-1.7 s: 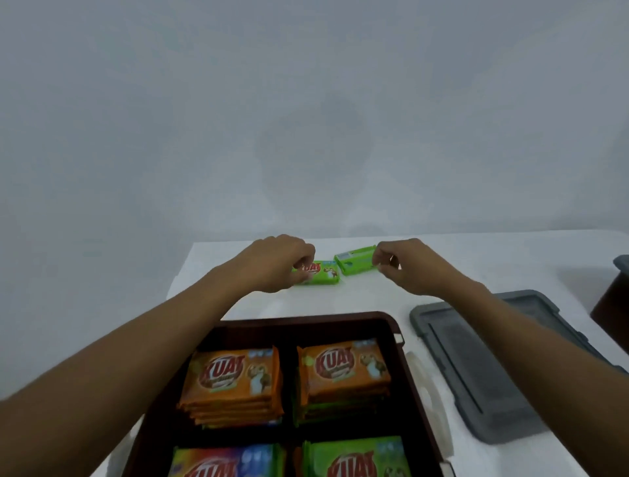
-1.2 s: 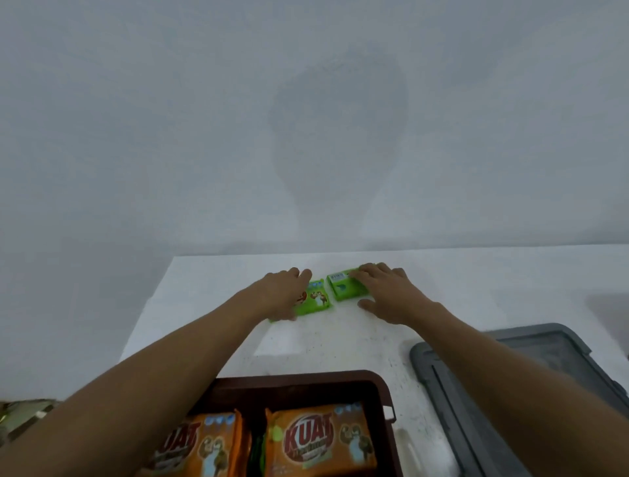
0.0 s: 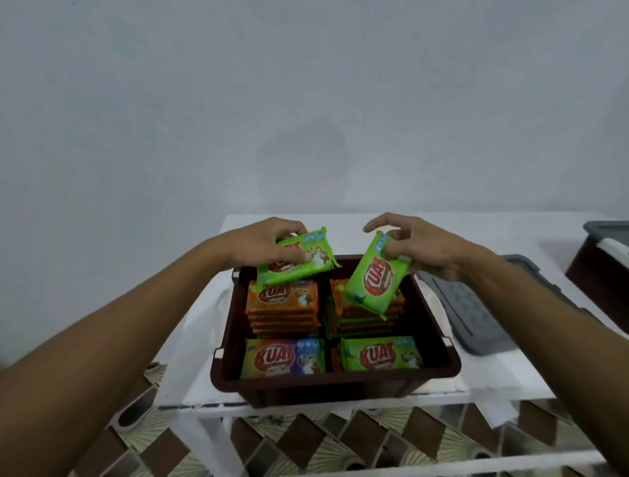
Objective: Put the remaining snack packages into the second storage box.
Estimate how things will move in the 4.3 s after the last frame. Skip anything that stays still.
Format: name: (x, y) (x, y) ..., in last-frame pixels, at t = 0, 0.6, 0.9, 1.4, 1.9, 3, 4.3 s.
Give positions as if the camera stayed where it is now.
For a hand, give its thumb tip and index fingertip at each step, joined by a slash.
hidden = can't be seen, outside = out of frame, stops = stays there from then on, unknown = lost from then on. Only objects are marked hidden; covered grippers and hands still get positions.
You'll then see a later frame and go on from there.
green snack package: (294, 258) (289, 343) (287, 346) (281, 354) (280, 357) (326, 312) (326, 312)
green snack package: (377, 274) (377, 334) (377, 348) (380, 351) (380, 352) (411, 310) (411, 310)
brown storage box with snacks: (334, 332) (334, 332) (334, 332) (334, 332) (334, 332) (331, 333) (369, 300)
left hand: (313, 254)/(308, 252) (312, 347)/(302, 335) (311, 353)/(297, 340) (313, 338)/(304, 346) (318, 331)/(308, 347) (309, 316)/(309, 300) (325, 282)/(326, 262)
right hand: (385, 256)/(370, 242) (369, 323)/(361, 316) (374, 338)/(366, 332) (378, 344)/(360, 333) (365, 337)/(350, 329) (365, 304)/(357, 290) (402, 278)/(409, 268)

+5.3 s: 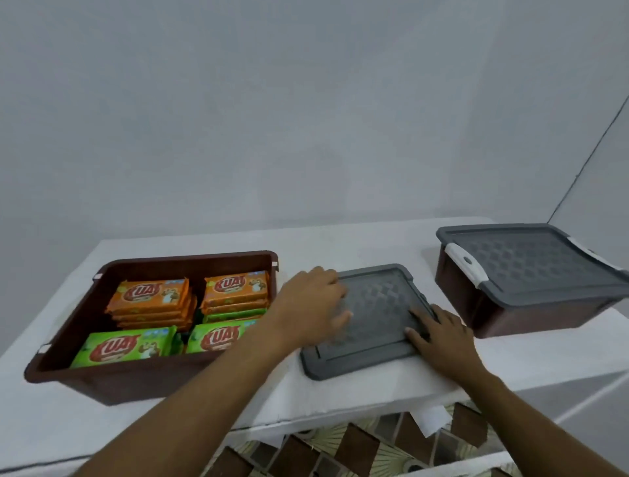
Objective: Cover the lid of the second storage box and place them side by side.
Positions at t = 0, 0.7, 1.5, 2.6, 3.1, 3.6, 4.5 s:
gray plastic lid: (369, 317) (379, 258) (187, 299) (179, 305) (204, 304) (315, 290) (314, 291)
brown storage box with snacks: (162, 328) (162, 328) (162, 328) (157, 376) (192, 370) (314, 348) (316, 350)
left hand: (353, 308)/(343, 291) (384, 249)/(360, 228) (109, 286)/(101, 275) (80, 300)/(91, 285) (104, 290)/(103, 268) (228, 277)/(229, 261) (271, 291)/(259, 266)
right hand: (407, 329)/(412, 308) (401, 293)/(409, 293) (271, 288)/(282, 283) (262, 288)/(278, 282) (283, 294)/(289, 297) (388, 272)/(391, 254) (362, 298)/(361, 282)

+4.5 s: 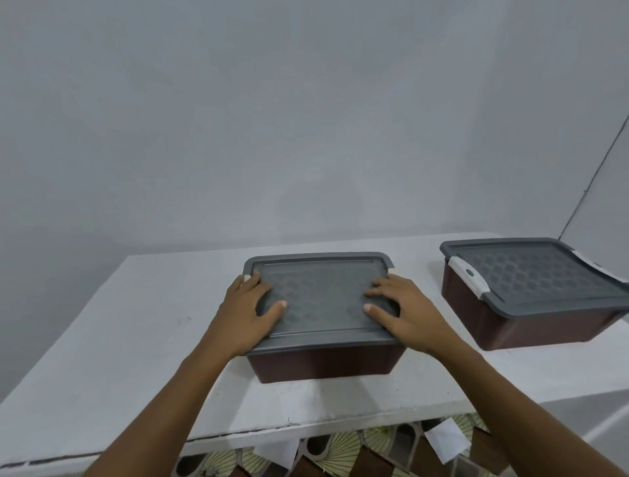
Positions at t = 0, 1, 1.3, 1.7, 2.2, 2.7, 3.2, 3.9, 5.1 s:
gray plastic lid: (322, 299) (297, 248) (288, 232) (286, 222) (283, 218) (288, 221) stops
brown storage box with snacks: (324, 354) (301, 285) (290, 265) (288, 253) stops
brown storage box with gray lid and white latches: (533, 290) (533, 290) (533, 290) (533, 290) (533, 290) (533, 290) (510, 295) (429, 288) (429, 287)
left hand: (283, 299)/(272, 276) (259, 244)/(253, 240) (252, 229)/(247, 223) (253, 219)/(253, 221) (274, 227)/(269, 232) (376, 266)/(364, 245) (477, 269)/(453, 258) (378, 258)/(379, 243) (389, 269)/(376, 265)
right hand: (367, 305)/(366, 291) (340, 242)/(340, 247) (327, 227)/(327, 233) (329, 215)/(328, 222) (334, 227)/(334, 230) (484, 249)/(482, 247) (554, 263)/(560, 252) (515, 255)/(503, 257) (512, 266)/(511, 262)

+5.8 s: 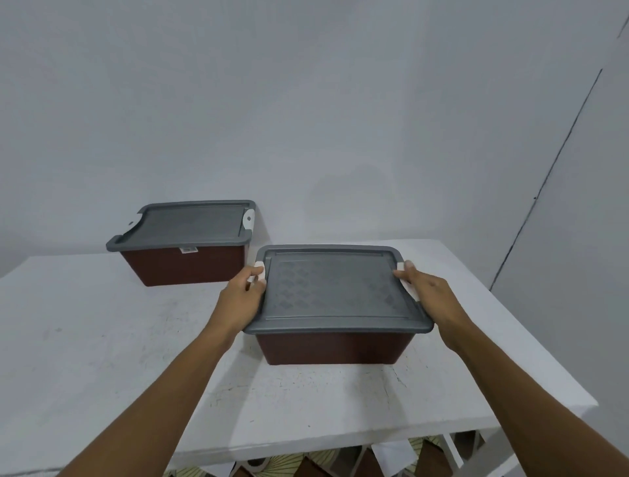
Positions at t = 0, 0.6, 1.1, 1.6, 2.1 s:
brown storage box with gray lid and white latches: (336, 302) (330, 286) (319, 257) (310, 245) (311, 242)
left hand: (261, 274)/(265, 269) (264, 262)/(265, 256) (262, 229)/(259, 243) (261, 219)/(255, 223) (247, 238)/(235, 226)
right hand: (409, 260)/(391, 272) (404, 257)/(387, 257) (377, 215)/(366, 227) (359, 204)/(355, 216) (317, 219)/(324, 224)

